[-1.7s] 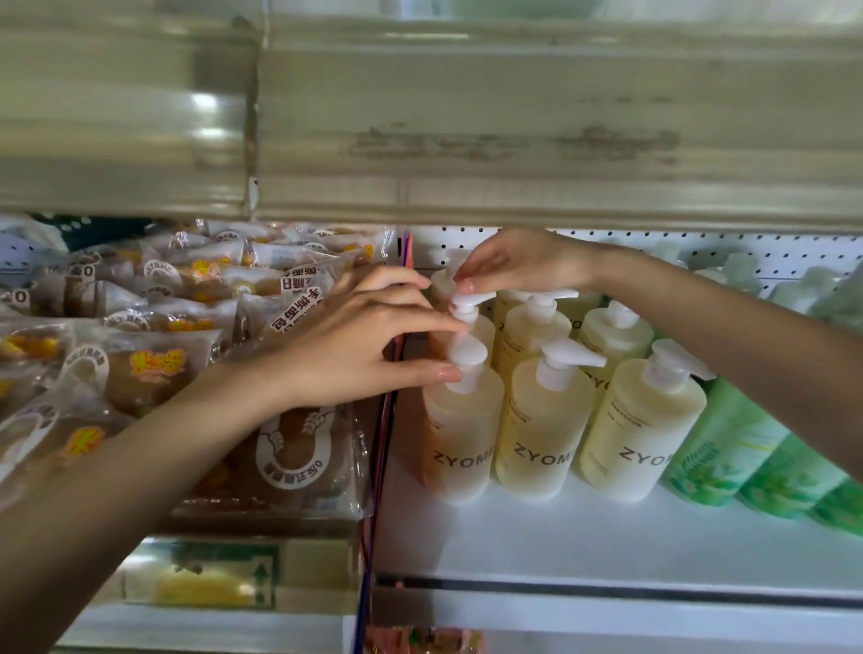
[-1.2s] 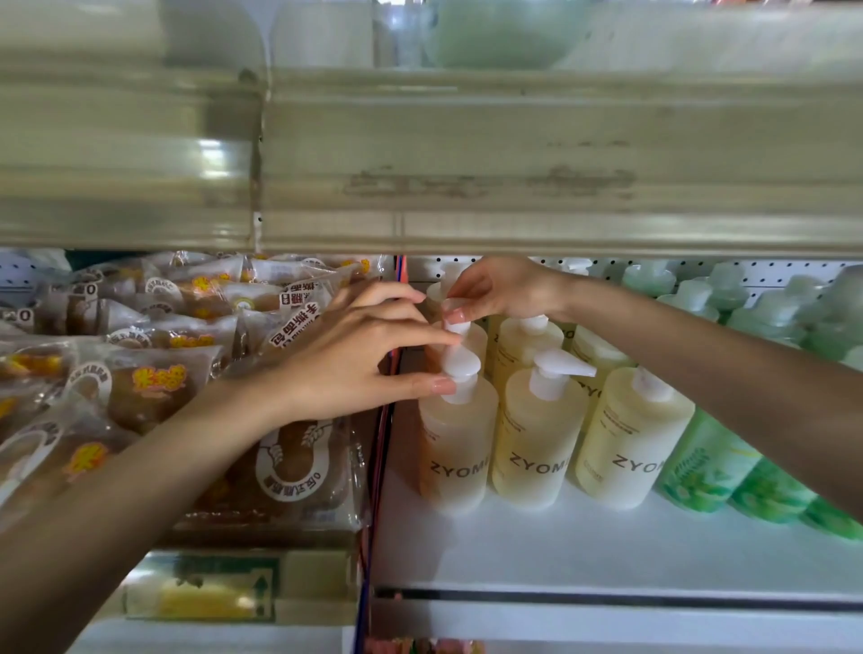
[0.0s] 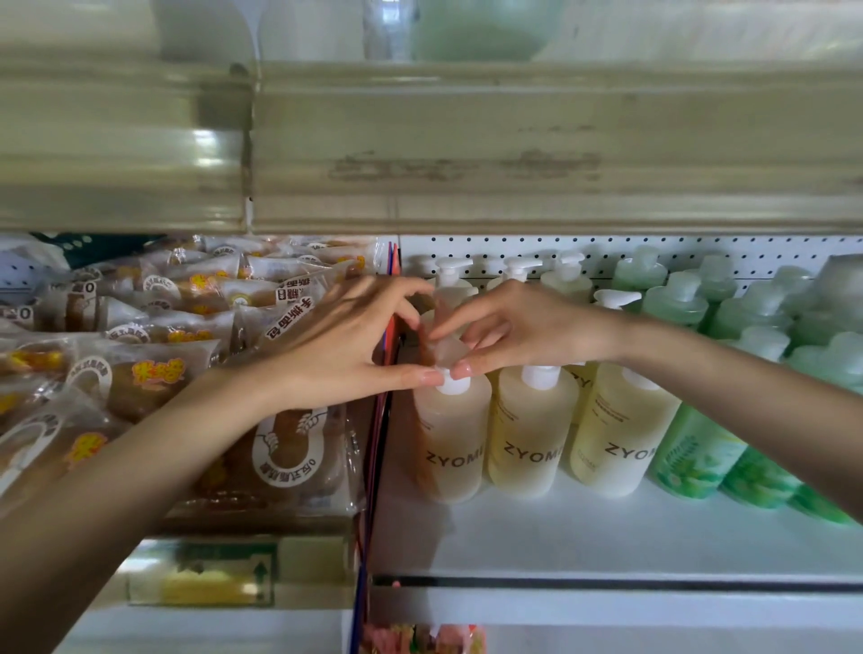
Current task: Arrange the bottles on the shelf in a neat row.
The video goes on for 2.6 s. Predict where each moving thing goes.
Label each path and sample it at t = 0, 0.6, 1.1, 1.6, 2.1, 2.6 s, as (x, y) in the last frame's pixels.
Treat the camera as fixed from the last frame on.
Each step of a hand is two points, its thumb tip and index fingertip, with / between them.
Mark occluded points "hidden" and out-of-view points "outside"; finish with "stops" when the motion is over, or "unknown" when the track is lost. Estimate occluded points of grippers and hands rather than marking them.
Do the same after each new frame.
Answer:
left hand: (442, 377)/(439, 285) (441, 378)/(443, 287) (439, 369)/(446, 288) (444, 370)/(457, 324) stops
right hand: (446, 373)/(422, 337) (440, 369)/(419, 340) (493, 343)/(459, 317) (541, 372)/(524, 354) (540, 368)/(528, 352) (544, 366)/(530, 347)

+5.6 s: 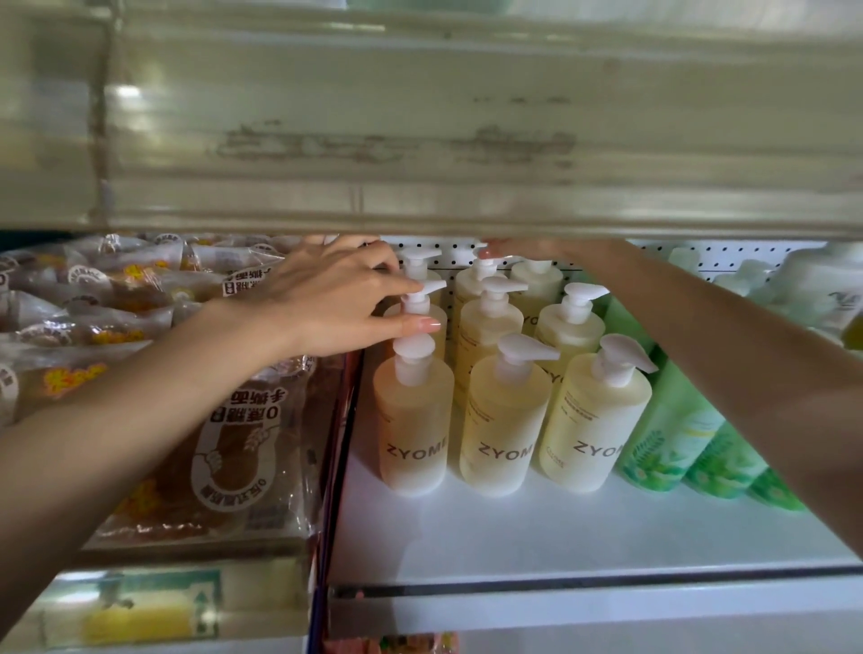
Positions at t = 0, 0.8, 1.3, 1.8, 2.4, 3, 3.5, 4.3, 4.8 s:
left hand: (441, 319)/(429, 283) (446, 320)/(443, 278) (449, 324)/(435, 288) (448, 334)/(440, 300) (444, 344)/(437, 300) (447, 342)/(442, 299) (447, 345)/(443, 300) (457, 362)/(453, 318) (452, 369)/(448, 321)

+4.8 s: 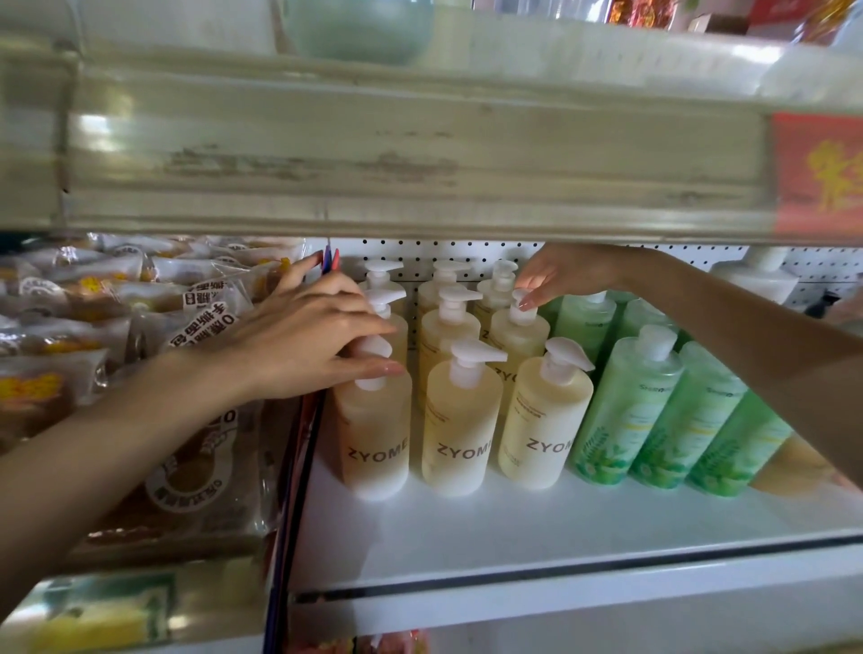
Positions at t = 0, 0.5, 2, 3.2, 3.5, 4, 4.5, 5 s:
cream ZYOME pump bottle: (460, 422) (460, 422) (463, 424) (478, 433) stops
left hand: (404, 371)/(405, 329) (461, 365)/(457, 317) (478, 367)/(476, 356) (561, 388)/(560, 316) (567, 415)/(570, 331) (693, 527)/(635, 394) (612, 430)/(584, 329) (582, 385)/(561, 325)
right hand: (517, 309)/(512, 294) (545, 354)/(535, 347) (537, 355)/(537, 354) (735, 380)/(720, 350) (755, 389)/(731, 342) outside (820, 460)/(773, 380) (642, 356)/(623, 324)

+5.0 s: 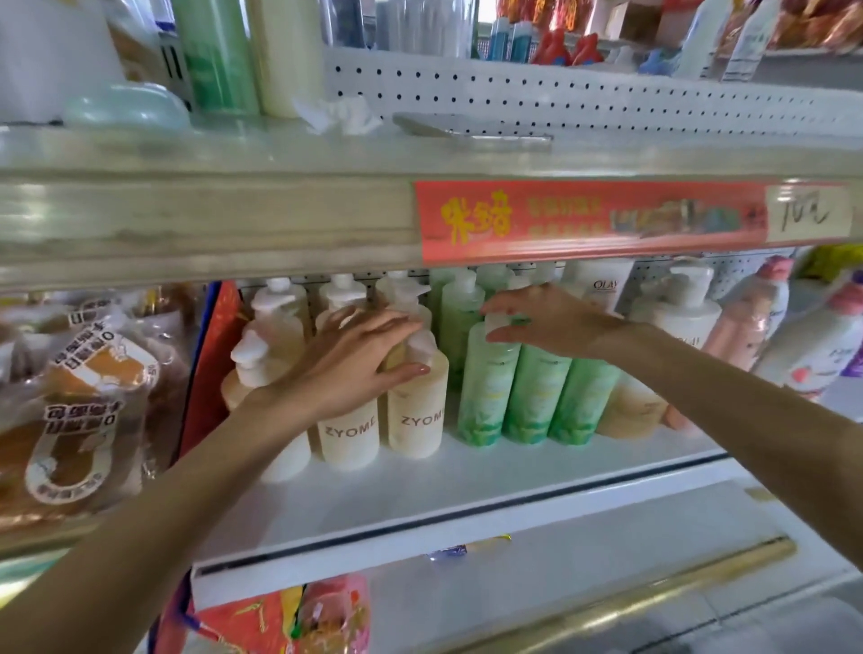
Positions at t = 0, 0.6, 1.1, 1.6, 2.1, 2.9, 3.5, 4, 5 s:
left hand: (428, 364)/(423, 315) (424, 367)/(426, 316) (422, 367)/(426, 315) (418, 329)/(416, 285) (432, 304)/(415, 273) (434, 309)/(417, 278) stops
right hand: (485, 336)/(479, 310) (490, 337)/(486, 320) (482, 337)/(479, 318) (489, 289)/(485, 284) (453, 287)/(455, 267) (457, 290)/(461, 269) (445, 249)/(452, 236) (441, 263)/(442, 249) (489, 262)/(488, 252)

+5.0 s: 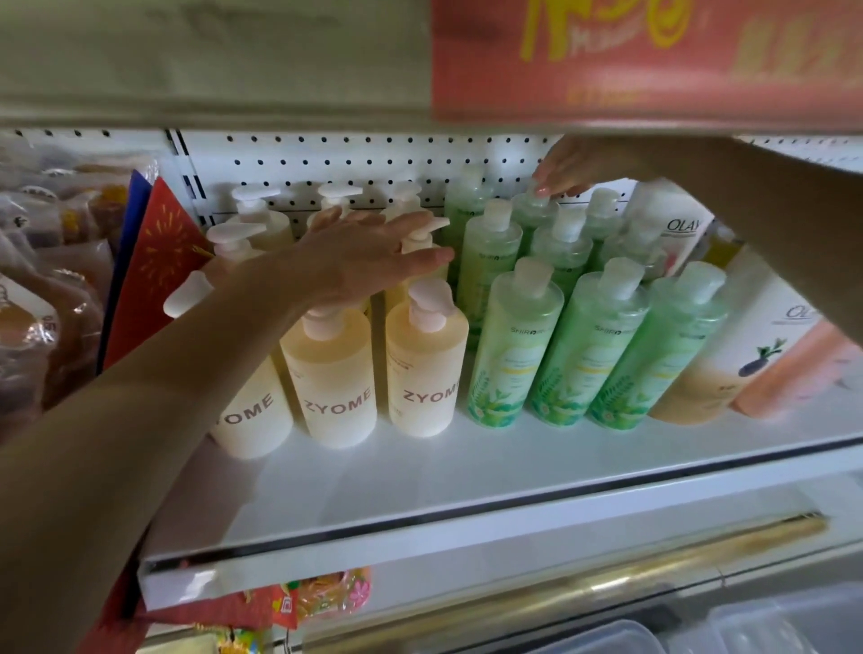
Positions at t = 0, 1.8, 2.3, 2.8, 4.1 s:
green bottle with clear cap: (533, 216) hidden hidden (554, 199) hidden
left hand: (449, 246)/(437, 209) (450, 247)/(436, 206) (449, 251)/(437, 204) (549, 245)/(506, 183) (570, 269)/(521, 209)

